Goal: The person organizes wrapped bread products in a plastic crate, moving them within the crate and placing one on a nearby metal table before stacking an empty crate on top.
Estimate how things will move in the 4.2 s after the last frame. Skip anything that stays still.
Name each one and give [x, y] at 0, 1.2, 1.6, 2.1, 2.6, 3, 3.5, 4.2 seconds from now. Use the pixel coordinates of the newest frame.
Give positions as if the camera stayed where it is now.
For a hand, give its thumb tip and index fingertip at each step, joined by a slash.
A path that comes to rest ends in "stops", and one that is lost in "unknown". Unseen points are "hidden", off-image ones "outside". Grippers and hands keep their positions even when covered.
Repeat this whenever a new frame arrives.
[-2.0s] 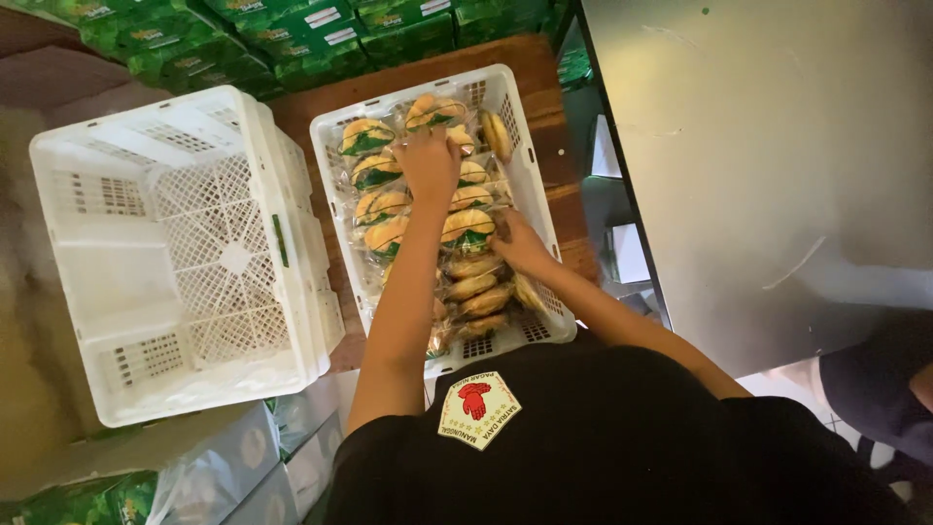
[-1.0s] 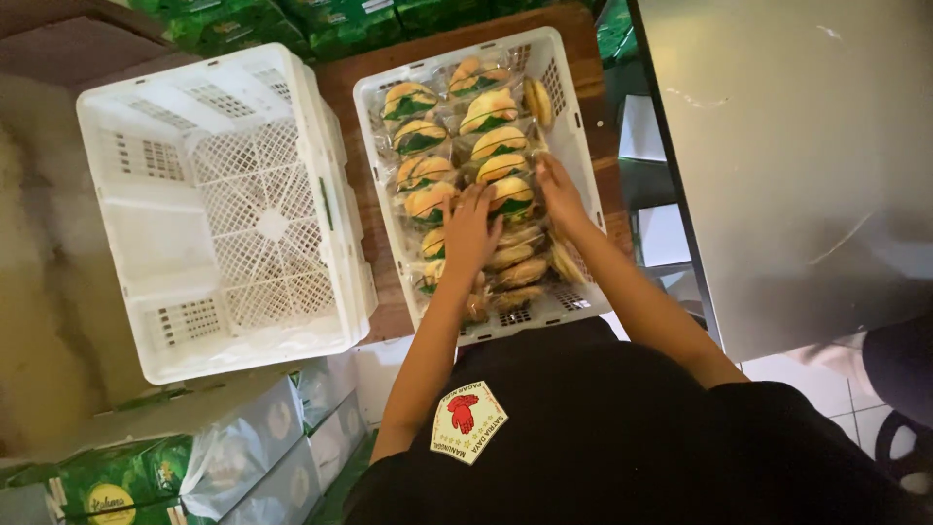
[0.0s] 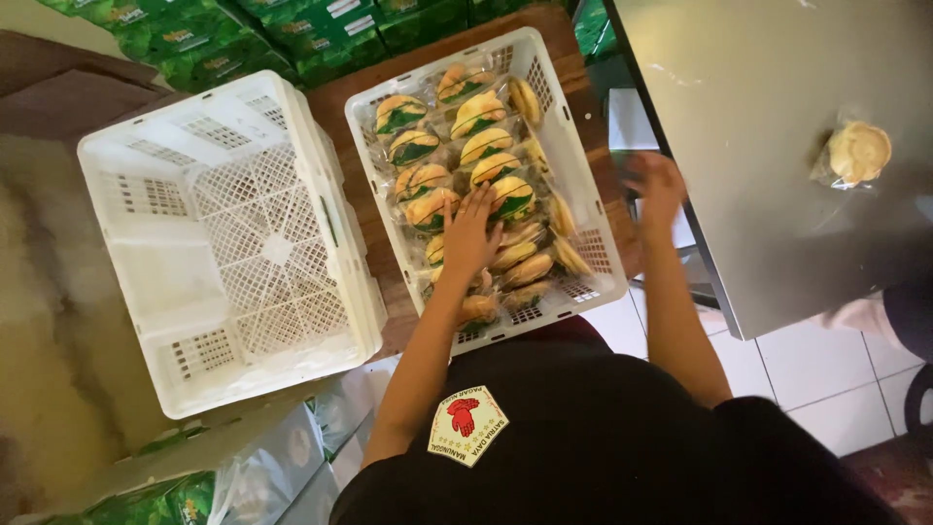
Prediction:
wrapped bun with green label: [857, 152] [848, 101] [634, 147] [526, 218] [508, 241] [510, 231] stops
left hand: [500, 225]/[493, 189] [504, 213]/[501, 185] [510, 204]/[500, 187] [503, 240]/[492, 226] [479, 239]/[464, 233] [478, 231]/[469, 233] [475, 232]/[465, 224] [510, 229]/[514, 198]
right hand: [642, 157]/[641, 154] [838, 119]/[836, 111] [675, 132]/[645, 136] [546, 201]/[548, 196] [520, 201]/[530, 204] [527, 192]/[535, 202] [529, 188]/[534, 200] [545, 197]/[552, 175]

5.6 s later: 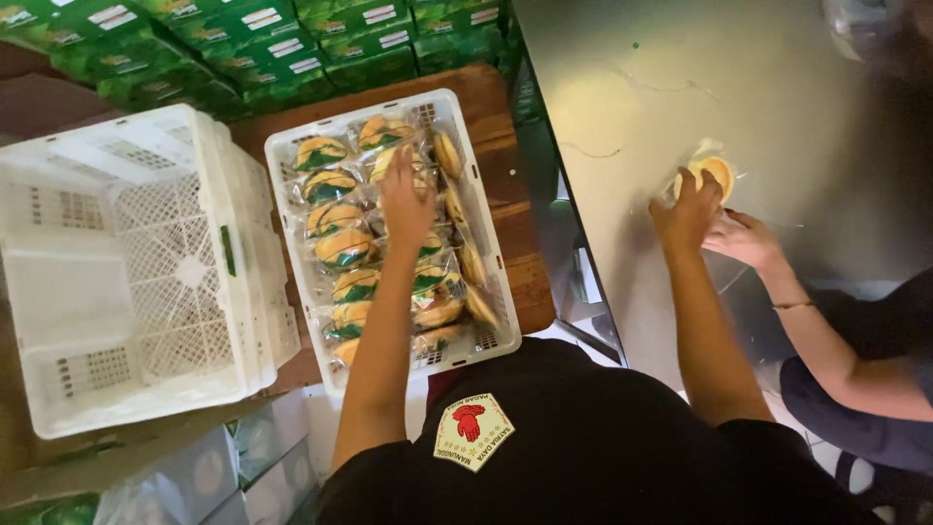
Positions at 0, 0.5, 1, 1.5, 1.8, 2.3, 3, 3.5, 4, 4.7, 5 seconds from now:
wrapped bun with green label: [707, 178] [695, 169] [499, 250] [430, 316] [424, 314] [423, 319] [429, 317] [438, 313] [440, 307] stops
left hand: [427, 183]/[408, 143] [415, 231]/[399, 197] [391, 279]/[386, 252] [292, 357]/[284, 343] [254, 347]/[235, 343] [186, 401]/[170, 396] [329, 375]/[347, 400] [352, 345]/[373, 358] [349, 380]/[369, 382] [335, 372]/[346, 363] [334, 399]/[341, 389]
right hand: [651, 204]/[678, 170] [685, 176]/[685, 173] [528, 235]/[525, 237] [431, 296]/[447, 294] [425, 310]/[440, 294] [422, 318]/[427, 308] [428, 316]/[428, 310] [438, 322]/[435, 312] [440, 317]/[437, 308] [430, 316]/[431, 308] [430, 316]/[432, 311]

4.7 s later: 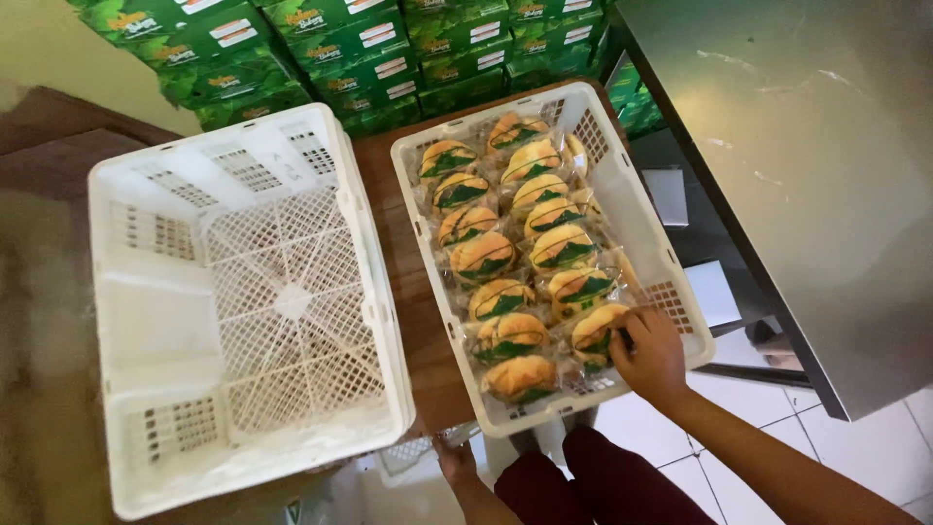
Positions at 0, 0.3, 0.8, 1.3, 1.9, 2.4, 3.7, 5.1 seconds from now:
white mesh crate lid: [423, 452] [449, 447] [471, 490] outside outside [557, 285] [514, 239] [523, 267]
left hand: [431, 435]/[438, 424] [441, 468]/[444, 456] outside outside outside [581, 448]/[576, 433] [457, 345]/[417, 318] [439, 371]/[436, 361]
right hand: [615, 336]/[617, 327] [623, 335]/[626, 328] [684, 460]/[683, 446] outside outside [692, 307]/[690, 268] [624, 240]/[628, 218] [593, 155]/[603, 161]

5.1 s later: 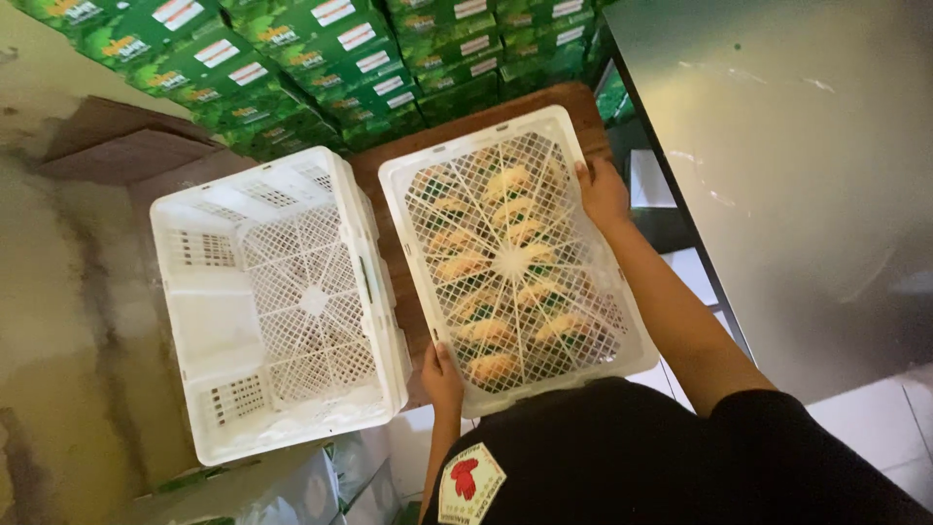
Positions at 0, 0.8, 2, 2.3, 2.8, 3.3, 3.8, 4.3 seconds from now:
white mesh crate lid: [512, 262] [523, 259] [530, 266] [530, 265] [528, 273] [534, 275] stops
left hand: [441, 347]/[439, 337] [449, 323]/[451, 321] [398, 173]/[406, 185] [399, 172]/[407, 183] [399, 172]/[405, 188] [411, 162]/[409, 181] [413, 159]/[412, 182] [417, 166]/[413, 182]
right hand: [577, 164]/[588, 165] [549, 96]/[563, 114] [551, 100]/[562, 123] [549, 101]/[561, 122] [541, 106]/[556, 130] [485, 128]/[506, 141] [456, 141]/[476, 154] [453, 141]/[474, 150]

